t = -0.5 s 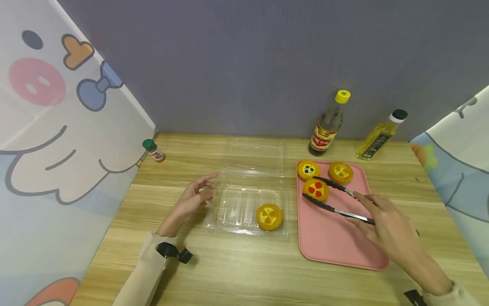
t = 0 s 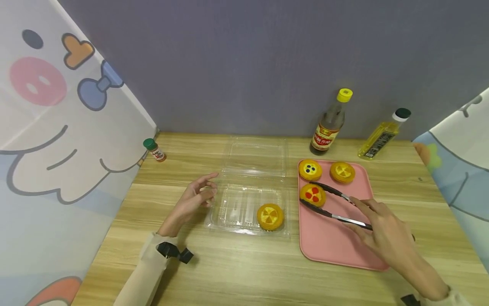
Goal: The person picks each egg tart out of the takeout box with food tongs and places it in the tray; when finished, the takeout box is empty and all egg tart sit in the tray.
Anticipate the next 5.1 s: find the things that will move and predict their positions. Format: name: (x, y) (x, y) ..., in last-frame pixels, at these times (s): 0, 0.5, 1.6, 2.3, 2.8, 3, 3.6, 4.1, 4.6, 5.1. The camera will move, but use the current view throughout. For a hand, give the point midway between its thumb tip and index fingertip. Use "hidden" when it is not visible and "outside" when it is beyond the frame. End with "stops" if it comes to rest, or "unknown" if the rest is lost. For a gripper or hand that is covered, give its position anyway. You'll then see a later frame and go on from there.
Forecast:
black-tipped metal food tongs: (348, 211) (348, 210) (335, 197) (301, 194) (294, 187) (294, 187) (290, 183) (292, 186) stops
egg tart with yellow topping: (270, 217) (270, 217) (270, 217) (270, 217) (270, 217) (269, 216) (260, 203) stops
right hand: (356, 217) (355, 216) (337, 201) (306, 196) (295, 193) (292, 194) (290, 187) (292, 190) (291, 193) (291, 196)

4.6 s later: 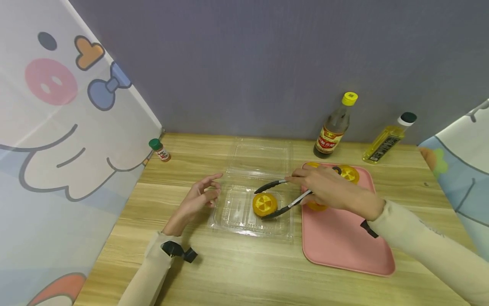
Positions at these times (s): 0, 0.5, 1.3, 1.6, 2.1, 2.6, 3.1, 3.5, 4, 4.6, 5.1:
black-tipped metal food tongs: (296, 188) (297, 191) (317, 193) (338, 193) (375, 200) (396, 210) (393, 212) (395, 212) (403, 203) (413, 200) (422, 209)
egg tart with yellow topping: (265, 205) (264, 202) (277, 193) (295, 190) (328, 191) (351, 199) stops
right hand: (295, 195) (294, 198) (316, 198) (339, 198) (377, 204) (401, 214) (398, 218) (402, 218) (411, 209) (420, 207) (434, 210)

